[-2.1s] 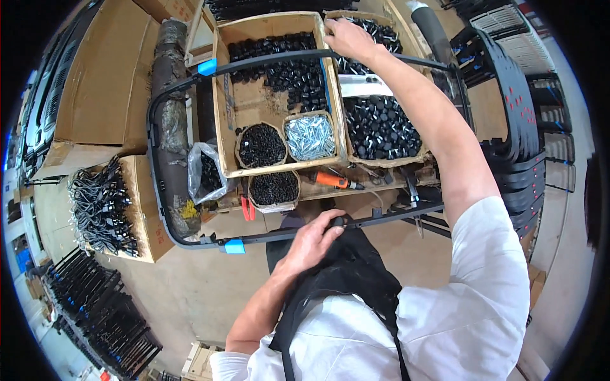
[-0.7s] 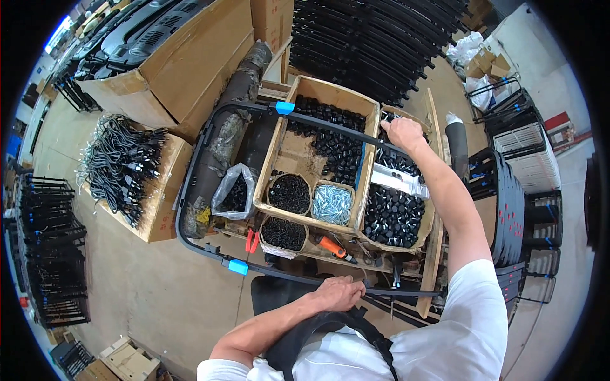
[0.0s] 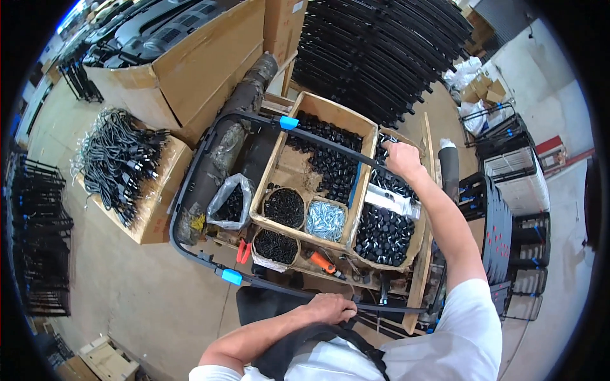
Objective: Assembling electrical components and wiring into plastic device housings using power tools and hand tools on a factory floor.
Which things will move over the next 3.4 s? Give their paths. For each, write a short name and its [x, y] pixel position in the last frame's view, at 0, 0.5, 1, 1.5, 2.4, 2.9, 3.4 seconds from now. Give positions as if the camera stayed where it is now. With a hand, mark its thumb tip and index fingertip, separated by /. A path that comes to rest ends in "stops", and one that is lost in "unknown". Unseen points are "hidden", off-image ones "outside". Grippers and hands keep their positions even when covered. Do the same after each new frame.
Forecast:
black metal tube frame with blue tape: [286, 291] [285, 293] [288, 293] [285, 297] [304, 292] stops
black power cord: hidden hidden hidden hidden hidden [113, 150] [72, 125]
left hand: [352, 314]/[353, 312] [341, 313]/[349, 309] [350, 313]/[353, 299] [352, 309]/[357, 299] [113, 143]/[112, 155] [115, 142]/[114, 151] [65, 119]/[70, 111]
right hand: [394, 158]/[393, 156] [392, 165]/[392, 166] [388, 165]/[388, 163] [378, 159]/[384, 151] [358, 311]/[373, 304] [371, 297]/[373, 296] [366, 312]/[368, 303]

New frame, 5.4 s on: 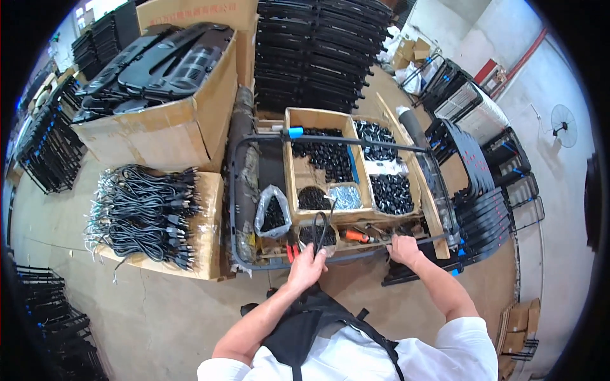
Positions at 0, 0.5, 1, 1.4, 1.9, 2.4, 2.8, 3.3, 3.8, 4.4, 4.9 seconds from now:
black power cord: [318, 233] [328, 230] [340, 258] [369, 269] [370, 276] [348, 288] [314, 303] [286, 310] [283, 297] [281, 295] [269, 291]
left hand: [323, 251]/[319, 257] [328, 247]/[330, 256] [341, 272]/[338, 284] [312, 305]/[307, 292] [325, 269]/[323, 248] [320, 286]/[320, 271] [277, 286]/[296, 280] [271, 288]/[281, 290] [272, 277]/[277, 282] [264, 276]/[270, 279] [257, 303]/[261, 298]
right hand: [387, 249]/[397, 242] [344, 191]/[331, 199] [386, 156]/[379, 157] [377, 210]/[359, 214] [379, 284]/[362, 289] [357, 292]/[343, 298] [324, 307]/[318, 317] [292, 315]/[291, 321] [288, 304]/[286, 308] [286, 301]/[282, 305] [273, 295]/[269, 299]

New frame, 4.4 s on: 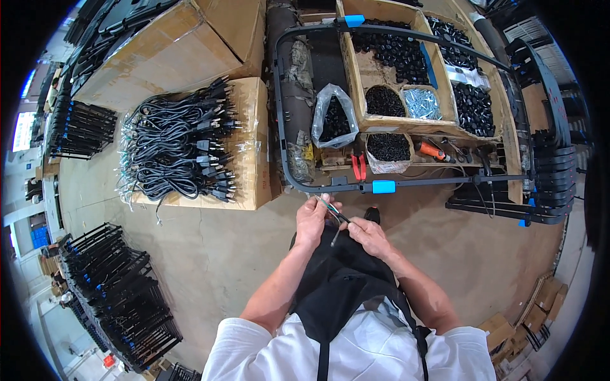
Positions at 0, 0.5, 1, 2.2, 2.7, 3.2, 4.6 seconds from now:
black power cord: [343, 218] [330, 212] [333, 219] [326, 194] [321, 168] [318, 161] [331, 175]
left hand: [325, 196]/[332, 198] [316, 226]/[320, 220] [337, 235]/[340, 238] [324, 213]/[332, 214] [322, 194]/[331, 194] [324, 189]/[330, 188] [333, 194]/[338, 196]
right hand: [349, 226]/[343, 230] [334, 218]/[329, 222] [340, 197]/[350, 204] [320, 116]/[319, 125] [305, 144]/[311, 147] [304, 136]/[310, 139] [352, 136]/[353, 131]

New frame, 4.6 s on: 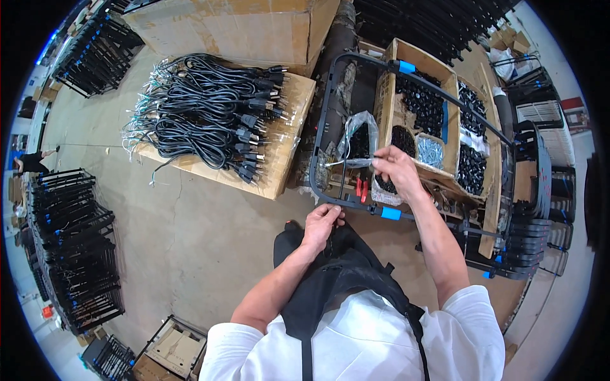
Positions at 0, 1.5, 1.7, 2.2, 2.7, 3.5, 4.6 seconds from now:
black power cord: [341, 190] [326, 206] [332, 212] [328, 211] [323, 213] [325, 213] [323, 201]
red-handled pliers: [362, 188] hidden hidden hidden hidden [355, 183] [346, 240]
left hand: [338, 208]/[341, 211] [335, 212]/[334, 205] [337, 218]/[337, 208] [329, 215]/[331, 215] [328, 216]/[329, 218] [320, 224]/[323, 226] [324, 211]/[327, 211]
right hand: [375, 163]/[375, 158] [337, 209]/[334, 203] [341, 212]/[340, 208] [336, 214]/[334, 207] [334, 217]/[329, 214] [351, 186]/[360, 181] [336, 258]/[348, 225]

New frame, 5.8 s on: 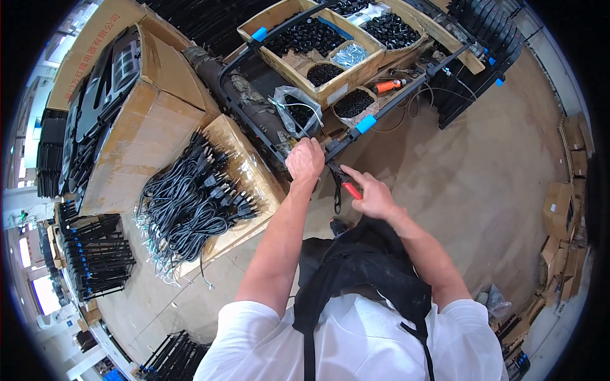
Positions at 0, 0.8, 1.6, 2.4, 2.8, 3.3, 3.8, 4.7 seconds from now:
black metal tube frame with blue tape: [400, 97] [382, 109] [404, 94] stops
red-handled pliers: [348, 186] [335, 151] [341, 134] stops
black vented plastic cover: hidden hidden [78, 137] [105, 60] [269, 93] [273, 117] [262, 108] [262, 108]
orange pneumatic screwdriver: [388, 86] [388, 86] [388, 86] [388, 86] [388, 86] [388, 86] [388, 86] [397, 77]
left hand: [314, 138]/[311, 149] [306, 160]/[300, 166] [66, 170]/[80, 195] unknown
right hand: [362, 193]/[353, 162] [330, 166]/[331, 155] [399, 145]/[399, 144] [289, 10]/outside [307, 111]/[309, 104] [292, 130]/[291, 124] [418, 135]/[415, 143] [388, 81]/[388, 85]

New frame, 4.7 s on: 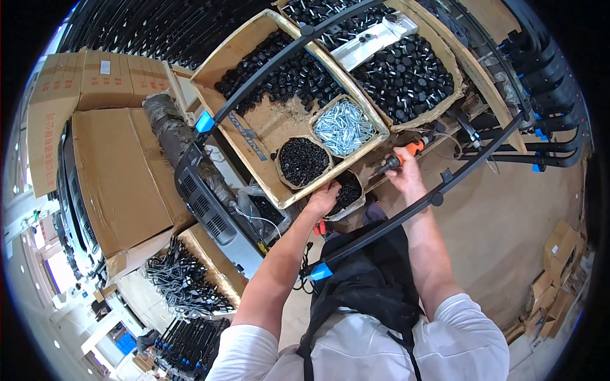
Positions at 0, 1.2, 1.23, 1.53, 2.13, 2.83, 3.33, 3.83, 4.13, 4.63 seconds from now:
black vented plastic cover: [214, 219] [214, 219] [214, 219] [214, 219] [214, 219] [227, 213] [229, 213] [231, 212] [236, 214] [236, 214]
orange pneumatic screwdriver: [404, 153] [414, 286] [406, 287] [347, 280] [230, 277] [193, 257] [194, 253] [194, 253] [195, 252] [222, 282]
handful of small black screws: [334, 193] [330, 207] [329, 209] [312, 227] [265, 239] [263, 238] [262, 242] [263, 243] [266, 246] [273, 252]
left hand: [335, 189]/[337, 184] [321, 201]/[332, 191] [319, 202]/[331, 192] [300, 213]/[308, 206] [250, 227]/[254, 222] [248, 229]/[257, 226] [248, 232]/[257, 231] [251, 235]/[257, 231] [252, 235]/[258, 227] [256, 241]/[263, 236]
right hand: [393, 148]/[392, 151] [395, 258]/[402, 227] [390, 258]/[395, 227] [343, 258]/[337, 225] [248, 266]/[231, 241] [208, 255]/[194, 236] [208, 252]/[195, 236] [209, 252]/[199, 241] [209, 252]/[199, 241] [235, 278]/[214, 254]

